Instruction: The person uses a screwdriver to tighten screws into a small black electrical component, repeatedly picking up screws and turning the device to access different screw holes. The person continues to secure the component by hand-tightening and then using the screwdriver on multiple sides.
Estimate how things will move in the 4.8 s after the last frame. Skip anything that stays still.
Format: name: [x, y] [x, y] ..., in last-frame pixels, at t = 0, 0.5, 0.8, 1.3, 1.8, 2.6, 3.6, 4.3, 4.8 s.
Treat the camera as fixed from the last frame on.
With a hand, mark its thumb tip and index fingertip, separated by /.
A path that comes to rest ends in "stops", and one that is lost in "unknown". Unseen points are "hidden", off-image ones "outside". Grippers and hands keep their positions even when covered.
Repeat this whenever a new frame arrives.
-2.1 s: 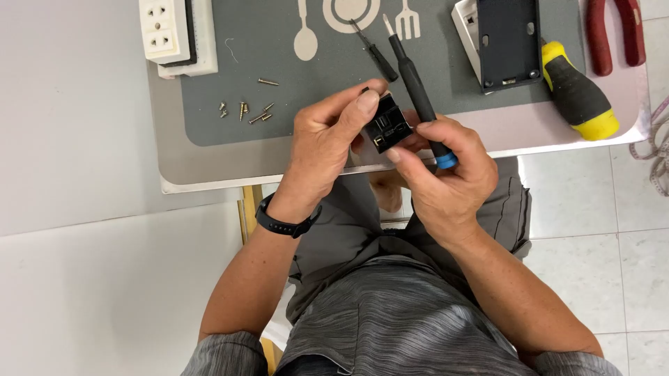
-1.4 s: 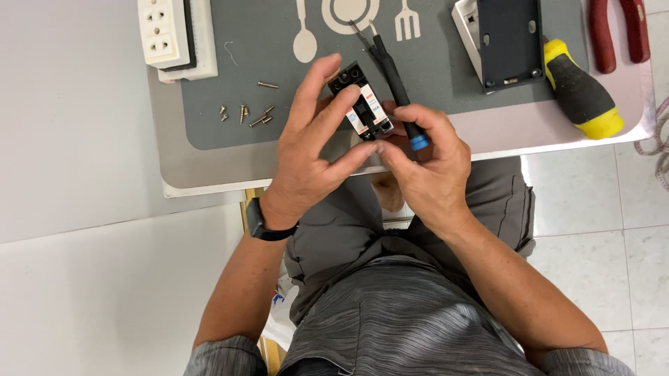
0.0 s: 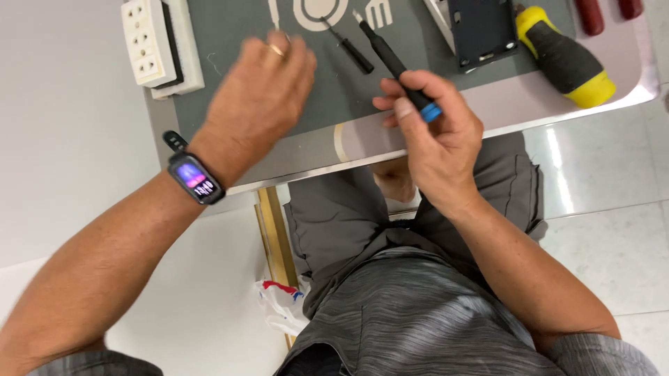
small black circuit breaker with white label: [281, 72] [282, 77] [295, 87] [304, 98] [310, 104] [302, 106] [296, 99] stops
black screwdriver with blue cap: [397, 68] [416, 95] [390, 110] [363, 125] [358, 123] hidden [310, 86] [309, 53] [316, 80]
left hand: [289, 85]/[305, 51] [284, 94]/[290, 58] [290, 99]/[301, 66] [302, 107]/[307, 76] [321, 117]/[316, 84] [314, 113]/[308, 72] stops
right hand: [402, 100]/[403, 78] [452, 93]/[435, 77] [407, 111]/[417, 107] [372, 139]/[381, 127] [366, 142]/[372, 134] [328, 85]/[327, 95] [325, 72]/[308, 86] [281, 81]/[321, 34] [359, 12]/[359, 38]

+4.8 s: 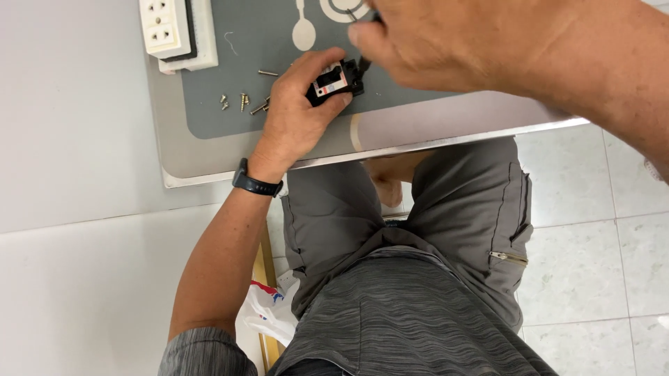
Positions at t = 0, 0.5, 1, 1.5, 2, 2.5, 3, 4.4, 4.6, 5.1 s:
small black circuit breaker with white label: [333, 81] [335, 83] [340, 85] [344, 81] [344, 81] [344, 81] [344, 81] [350, 92] [351, 95] [346, 93]
black screwdriver with blue cap: [364, 63] [366, 65] [383, 47] [439, 84] [485, 114] [447, 135] [436, 142] [475, 90] [457, 103] [435, 100]
short brass screw: [223, 98] [223, 98] [223, 98] [223, 98] [258, 105] [302, 113] [358, 123] [395, 71] [386, 78] [383, 60]
left hand: [346, 95]/[345, 58] [346, 98]/[350, 59] [351, 100]/[346, 55] [190, 95]/[200, 80] [219, 94]/[216, 107] [289, 122]/[295, 103] [348, 123]/[369, 113] [341, 104]/[346, 74] [344, 106]/[340, 81] [350, 102]/[339, 81]
right hand: [418, 2]/[415, 26] [404, 8]/[397, 26] [390, 37]/[410, 30] unknown

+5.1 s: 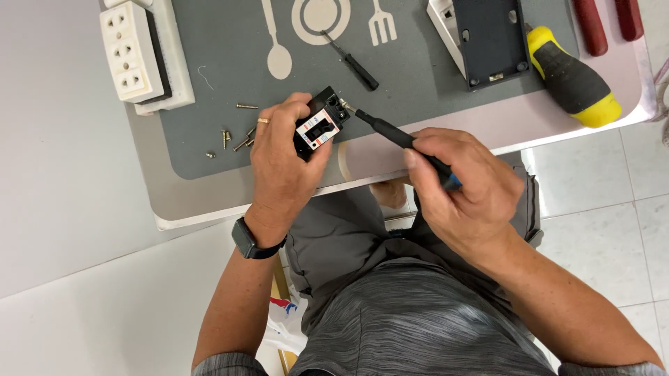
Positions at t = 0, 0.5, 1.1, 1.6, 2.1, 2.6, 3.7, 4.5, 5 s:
small black circuit breaker with white label: [319, 124] [314, 124] [321, 127] [328, 131] [331, 131] [331, 130] [327, 129] [330, 123] [324, 131]
black screwdriver with blue cap: [405, 141] [460, 139] [456, 153] [440, 157] [415, 147] [404, 138] [392, 131] [401, 138] [402, 174]
short brass screw: [344, 103] [385, 94] [382, 110] [373, 117] [368, 110] [373, 109] hidden hidden hidden
left hand: [324, 135]/[307, 118] [318, 130]/[302, 118] [331, 130]/[313, 120] [337, 136]/[322, 123] [337, 134]/[324, 124] [339, 132]/[325, 123] [340, 131]/[323, 118] [338, 144]/[323, 85] [337, 150]/[314, 119]
right hand: [413, 146]/[421, 147] [475, 143]/[483, 144] [471, 160]/[476, 160] [448, 165]/[455, 164] [421, 156]/[429, 158] [415, 151]/[419, 155] [364, 137]/[432, 148] [404, 157]/[419, 142] [426, 185]/[425, 175]

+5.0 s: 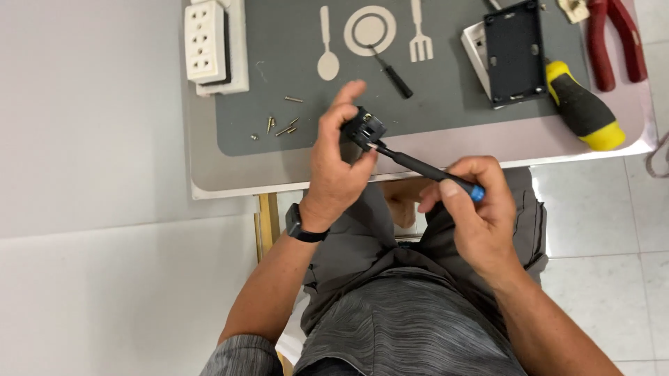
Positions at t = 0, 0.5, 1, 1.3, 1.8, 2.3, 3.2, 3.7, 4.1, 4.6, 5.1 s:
small black circuit breaker with white label: [363, 127] [371, 131] [373, 134] [373, 134] [370, 135] [371, 132] [369, 137] [370, 138] [370, 139] [368, 146] [366, 149]
black screwdriver with blue cap: [429, 170] [419, 171] [422, 173] [420, 174] [419, 177] [416, 174] [421, 181] [421, 180] [423, 181] [419, 185] [418, 191]
left hand: [372, 145]/[360, 112] [378, 134]/[368, 118] [378, 133]/[371, 120] [378, 133]/[369, 120] [374, 134]/[365, 121] [375, 133]/[367, 119] [374, 136]/[366, 122] [381, 137]/[366, 123] [383, 139]/[365, 124] [382, 143]/[365, 132] [377, 142]/[362, 135]
right hand: [448, 181]/[449, 173] [453, 182]/[434, 182] [461, 178]/[434, 193] [454, 181]/[431, 197] [452, 183]/[422, 190] [444, 186]/[422, 192] [453, 185]/[422, 196] [452, 189]/[428, 197] [447, 193]/[430, 195] [451, 191]/[433, 202] [448, 179]/[426, 226]

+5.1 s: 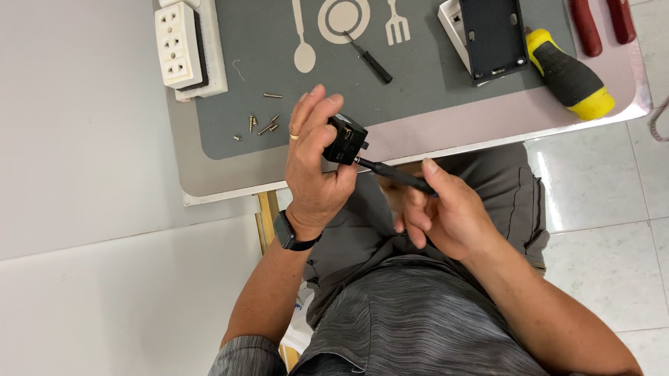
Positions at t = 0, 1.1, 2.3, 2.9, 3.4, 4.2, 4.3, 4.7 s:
small black circuit breaker with white label: [344, 140] [341, 131] [345, 126] [351, 118] [343, 116] [353, 104] stops
black screwdriver with blue cap: [403, 178] [397, 174] [435, 144] [428, 146] [426, 149] [481, 122] [468, 134] [443, 143]
left hand: [356, 131]/[337, 126] [354, 132]/[330, 117] [366, 137]/[329, 90] [359, 137]/[341, 102] [357, 135]/[326, 88] [266, 112]/[271, 100] [225, 129]/[231, 120] [237, 138]/[231, 152]
right hand: [432, 162]/[415, 213] [424, 175]/[408, 199] [464, 156]/[441, 181] [457, 161]/[443, 180] [447, 166]/[442, 167] [496, 148]/[504, 137] [485, 149]/[491, 140] [461, 157]/[466, 146]

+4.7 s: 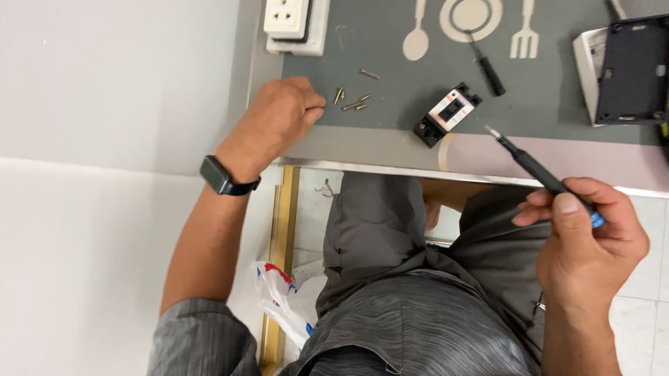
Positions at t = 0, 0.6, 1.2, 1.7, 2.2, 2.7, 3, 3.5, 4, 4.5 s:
small black circuit breaker with white label: [447, 114] [447, 114] [447, 114] [447, 114] [447, 114] [447, 114] [447, 114] [457, 120] stops
black screwdriver with blue cap: [545, 175] [532, 178] [533, 166] [530, 169] [535, 167] [525, 163] [532, 154] [577, 173] [569, 171] [565, 174]
short brass screw: hidden [463, 125] [470, 123] [462, 124] [470, 120] [480, 119] [483, 105] [522, 117] [509, 111] [505, 115]
left hand: [316, 107]/[306, 120] [454, 118]/[470, 118] [464, 115]/[479, 121] [464, 116]/[474, 120] [470, 110]/[480, 118] [478, 113]/[490, 117] [465, 91]/[458, 59] [449, 136]/[472, 89] [457, 134]/[472, 87] [460, 133]/[475, 87]
right hand: [563, 194]/[569, 185] [569, 192]/[557, 181] [567, 179]/[560, 170] [561, 179]/[555, 174] [570, 183]/[562, 176] [547, 175]/[536, 166] [564, 170]/[539, 162] [604, 190]/[590, 180] [589, 188]/[587, 180] [581, 190]/[582, 182]

